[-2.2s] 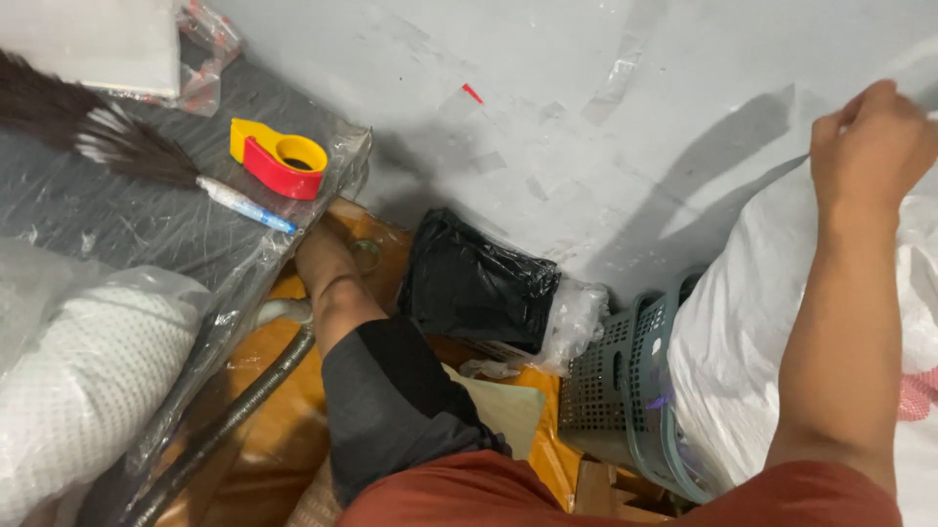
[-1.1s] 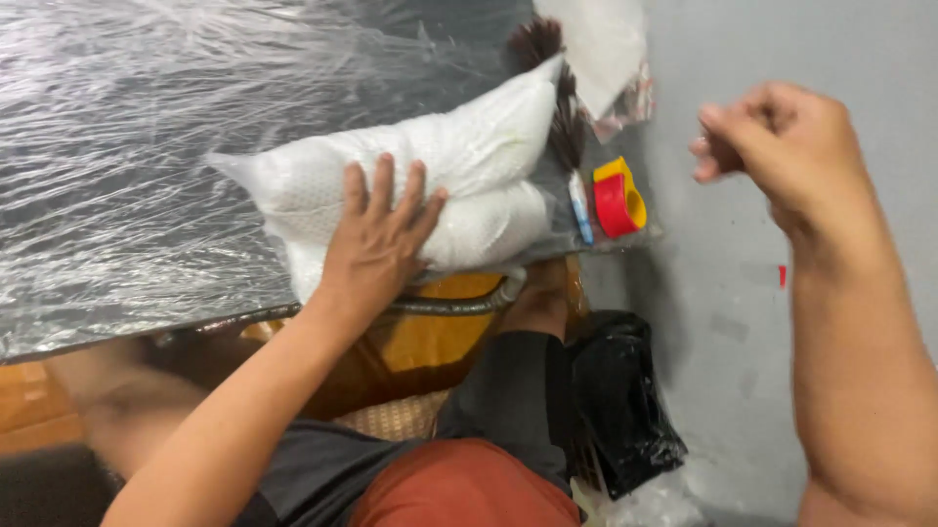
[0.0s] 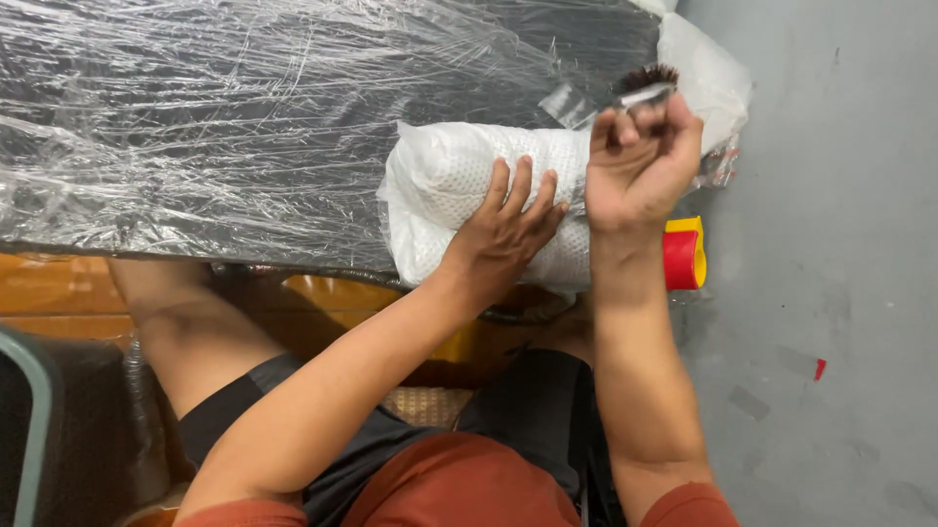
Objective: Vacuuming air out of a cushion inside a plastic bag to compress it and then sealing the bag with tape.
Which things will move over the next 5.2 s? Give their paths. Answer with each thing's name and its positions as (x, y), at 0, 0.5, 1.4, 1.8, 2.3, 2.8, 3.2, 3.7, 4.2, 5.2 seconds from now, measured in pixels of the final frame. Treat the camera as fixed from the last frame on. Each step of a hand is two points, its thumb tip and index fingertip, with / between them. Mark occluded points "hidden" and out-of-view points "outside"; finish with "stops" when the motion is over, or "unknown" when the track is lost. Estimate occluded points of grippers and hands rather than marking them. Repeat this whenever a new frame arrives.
strip of clear tape: (604, 102) (590, 180) (594, 211) (631, 108) (584, 175) (580, 193) (576, 203) (571, 226) (566, 256) (612, 216)
left hand: (531, 237)/(563, 197) (529, 243)/(560, 205) (522, 259)/(559, 208) (527, 237)/(566, 201) (532, 237)/(562, 199) (532, 225)/(563, 191) (531, 234)/(559, 199) (520, 260)/(554, 196) (519, 266)/(557, 201) (516, 277)/(556, 200)
right hand: (680, 102)/(667, 109) (644, 170)/(628, 188) (646, 197)/(633, 214) (707, 109)/(693, 112) (637, 145)/(621, 165) (636, 159)/(621, 179) (629, 174)/(617, 192) (614, 246)/(607, 266) (598, 276)/(590, 283) (647, 210)/(636, 226)

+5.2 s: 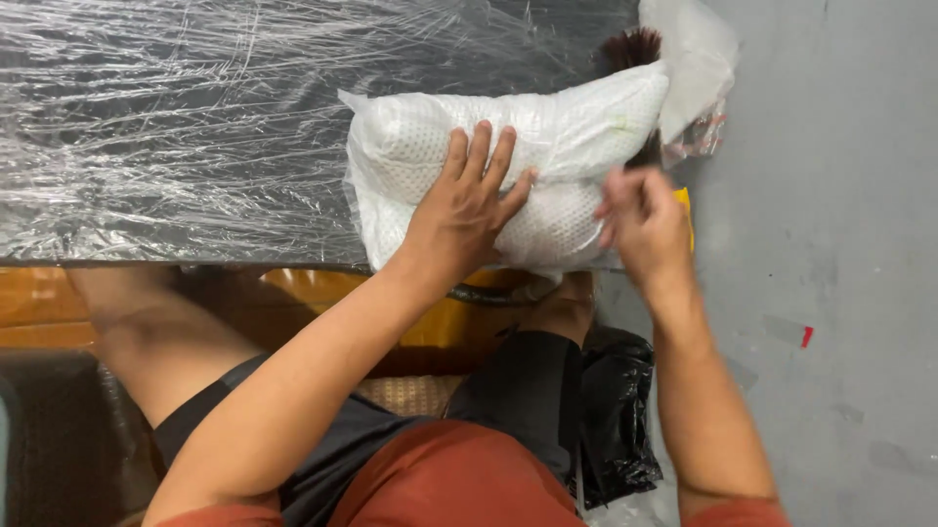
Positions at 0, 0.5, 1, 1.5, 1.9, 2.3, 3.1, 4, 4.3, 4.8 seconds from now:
white cushion in a clear plastic bag: (495, 174) (499, 176) (498, 175) (497, 173) (498, 171) (494, 163) (505, 152) (496, 143) stops
strip of clear tape: (583, 186) (538, 189) (545, 167) (543, 164) (543, 162) (541, 155) (542, 141) (533, 145) stops
left hand: (493, 257)/(528, 174) (496, 247)/(529, 171) (494, 249)/(529, 173) (495, 245)/(520, 176) (498, 247)/(527, 161) (507, 244)/(517, 145) (514, 227)/(505, 145) (507, 193)/(516, 122) (506, 186)/(507, 119) (505, 191)/(506, 117)
right hand: (617, 177)/(610, 195) (557, 216)/(565, 226) (566, 188)/(560, 196) (545, 209)/(543, 209) (549, 208)/(549, 197) (551, 201)/(549, 185) (561, 190)/(558, 176) (542, 178)/(539, 173) (534, 180)/(549, 181) (526, 183)/(541, 180)

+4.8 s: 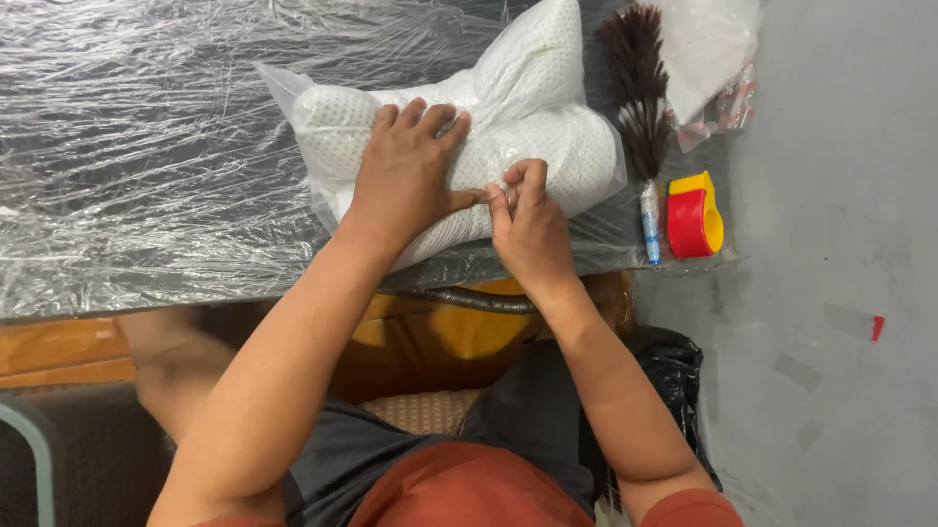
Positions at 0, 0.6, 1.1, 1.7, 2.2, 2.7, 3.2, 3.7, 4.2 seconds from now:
white cushion in a clear plastic bag: (454, 142) (457, 142) (460, 145) (457, 145) (466, 149) (471, 150) (462, 155) (462, 158) (431, 143)
left hand: (475, 197)/(464, 120) (493, 194)/(460, 112) (479, 196)/(460, 109) (482, 206)/(459, 117) (480, 218)/(465, 137) (487, 216)/(461, 129) (464, 97)/(445, 99) (456, 205)/(465, 81) (408, 216)/(405, 106)
right hand: (492, 187)/(509, 181) (489, 194)/(509, 177) (524, 219)/(539, 211) (512, 186)/(515, 146) (466, 107)/(463, 78) (507, 114)/(519, 80) (477, 216)/(468, 212) (480, 271)/(491, 264) (612, 352)/(610, 365)

